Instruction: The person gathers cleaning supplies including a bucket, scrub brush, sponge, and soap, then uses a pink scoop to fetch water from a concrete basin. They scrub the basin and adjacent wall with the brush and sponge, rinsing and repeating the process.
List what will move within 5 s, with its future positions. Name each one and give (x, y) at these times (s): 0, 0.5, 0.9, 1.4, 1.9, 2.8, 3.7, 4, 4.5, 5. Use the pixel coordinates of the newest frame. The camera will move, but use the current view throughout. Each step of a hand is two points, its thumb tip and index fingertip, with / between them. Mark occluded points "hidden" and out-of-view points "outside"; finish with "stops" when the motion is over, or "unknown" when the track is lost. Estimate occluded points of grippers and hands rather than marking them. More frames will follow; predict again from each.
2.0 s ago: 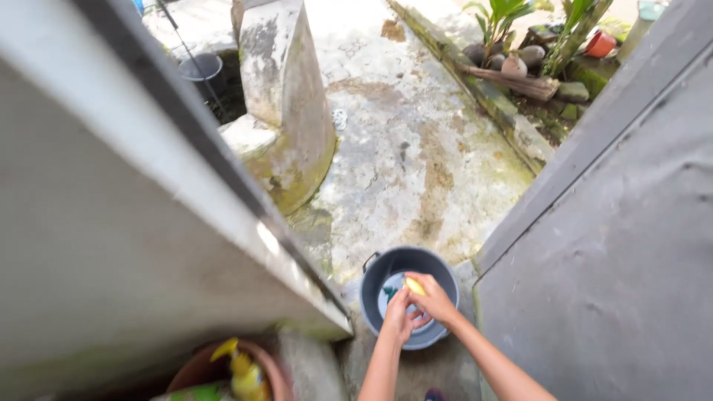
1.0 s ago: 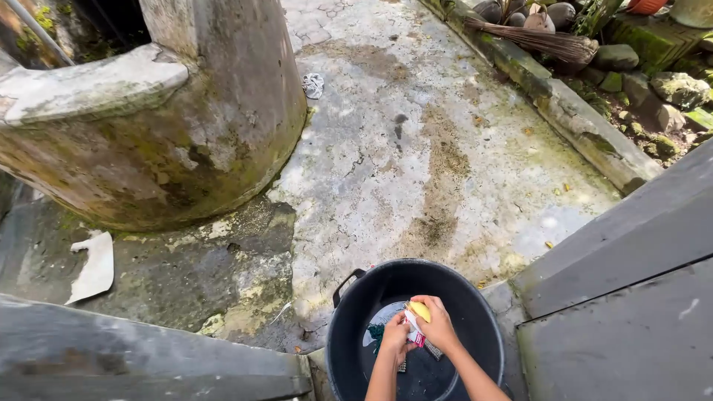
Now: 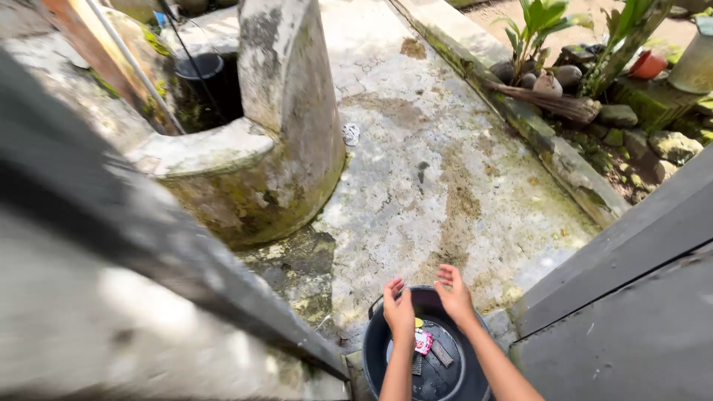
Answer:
brown bucket of toiletries: outside outside outside outside outside outside outside (473, 390) (446, 365) (438, 358)
left hand: (406, 292)/(400, 281) (370, 350)/(357, 340) outside outside outside outside outside (413, 382)/(406, 359) (400, 358)/(404, 349) (406, 350)/(403, 345)
right hand: (436, 282)/(440, 267) (340, 319)/(334, 311) outside/(185, 395) outside/(220, 399) outside/(211, 386) (256, 394)/(252, 360) outside (536, 395)/(544, 377) (493, 372)/(497, 365) (474, 363)/(476, 358)

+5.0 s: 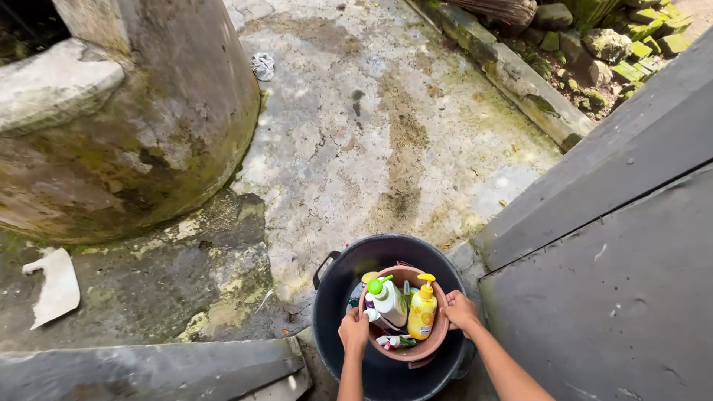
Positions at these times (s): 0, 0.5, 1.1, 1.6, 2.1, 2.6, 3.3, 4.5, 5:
brown bucket of toiletries: (403, 314) (409, 339) stops
gray metal door: (613, 278) (613, 278) (613, 278) (613, 278) outside hidden hidden hidden hidden
left hand: (364, 314)/(360, 307) (381, 333)/(372, 325) (355, 236)/(350, 219) (475, 216)/(460, 165) unknown
right hand: (444, 310)/(445, 304) (442, 325)/(448, 318) (457, 231)/(461, 207) outside unknown

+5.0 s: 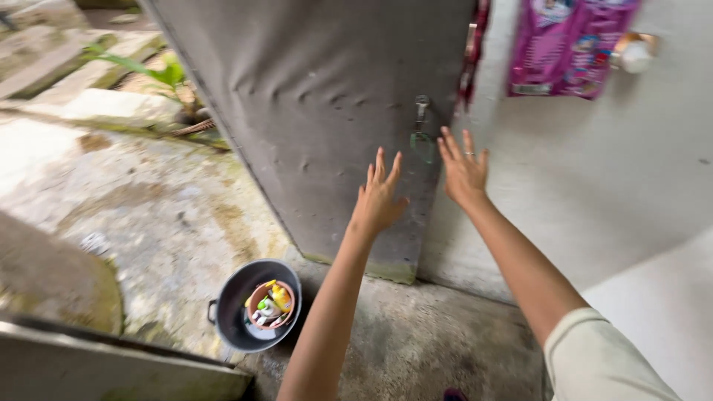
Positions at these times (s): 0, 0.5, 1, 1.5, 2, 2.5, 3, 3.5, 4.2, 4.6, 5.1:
left hand: (405, 203)/(399, 154) (342, 261)/(316, 238) (329, 351)/(315, 338) outside outside outside unknown
right hand: (455, 184)/(440, 140) (425, 196)/(432, 148) (379, 260)/(363, 219) outside/(275, 388) outside outside outside outside outside outside outside

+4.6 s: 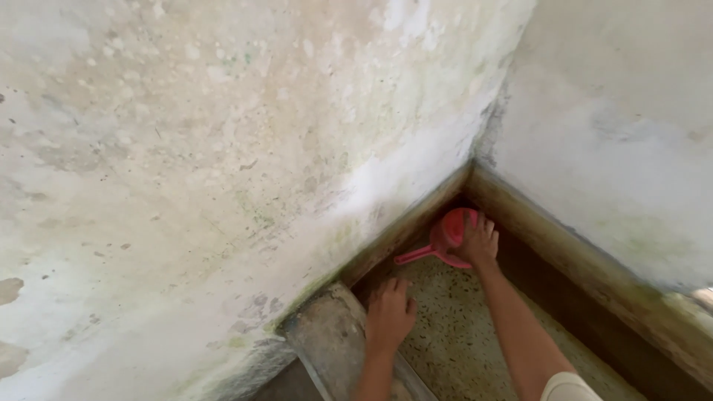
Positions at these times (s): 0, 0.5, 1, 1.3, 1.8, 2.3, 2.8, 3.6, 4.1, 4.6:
pink water scoop: (455, 236) (460, 242) (469, 257) (476, 281) (511, 334) (567, 353) (606, 384) outside outside outside
left hand: (410, 298)/(410, 284) (415, 294)/(412, 281) (422, 289)/(418, 274) (419, 297)/(416, 281) (489, 353)/(489, 363) outside/(552, 387) (583, 390)/(516, 360) outside outside outside
right hand: (442, 252)/(469, 211) (454, 244)/(464, 232) (471, 266)/(471, 261) (503, 302)/(491, 287) (488, 336)/(472, 349) (577, 389)/(569, 400) outside outside outside outside

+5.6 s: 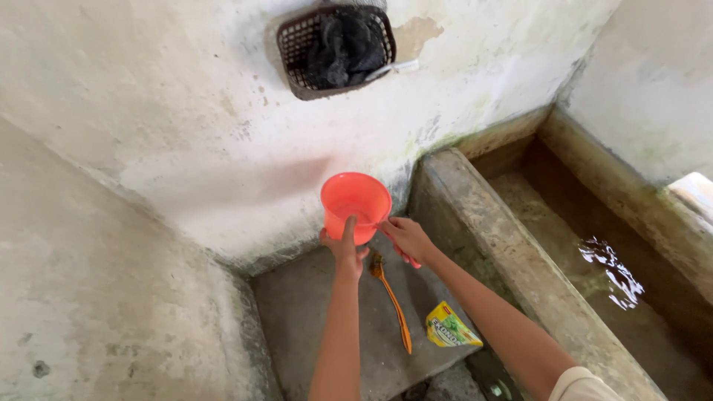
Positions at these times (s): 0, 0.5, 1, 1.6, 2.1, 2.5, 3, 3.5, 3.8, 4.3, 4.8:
pink water scoop: (356, 206) (372, 206) (402, 202) (334, 200) (294, 200) (375, 187) (478, 189) (506, 175) (530, 217) (584, 287) (584, 287)
left hand: (356, 209)/(322, 227) (395, 205)/(344, 206) (408, 195)/(359, 210) (359, 216)/(305, 192) (312, 228)/(293, 199) (374, 197)/(338, 201) (482, 213)/(463, 205) (527, 199)/(507, 192) (529, 224)/(515, 213) (581, 224)/(573, 213) outside
right hand: (383, 226)/(389, 240) (397, 223)/(401, 225) (422, 217)/(419, 216) (357, 225)/(356, 225) (318, 227)/(312, 225) (386, 206)/(388, 225) (483, 214)/(479, 223) (519, 193)/(511, 199) (540, 222)/(528, 226) (634, 236)/(639, 235) outside

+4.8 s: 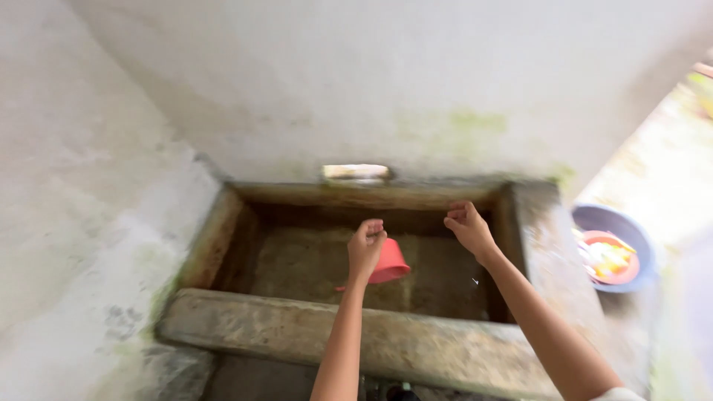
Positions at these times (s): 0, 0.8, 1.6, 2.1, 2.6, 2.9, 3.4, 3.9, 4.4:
left hand: (383, 233)/(381, 222) (614, 270)/(613, 258) (690, 254)/(689, 242) (640, 200)/(638, 195) (625, 196)/(625, 194) (599, 211)/(602, 209) (571, 242)/(574, 236) (565, 262)/(564, 251) (572, 238)/(575, 234)
right hand: (446, 221)/(452, 208) outside outside (680, 194)/(675, 194) (654, 196)/(648, 196) (636, 205)/(632, 205) (585, 239)/(582, 236) (584, 238)/(577, 233) (588, 237)/(584, 229)

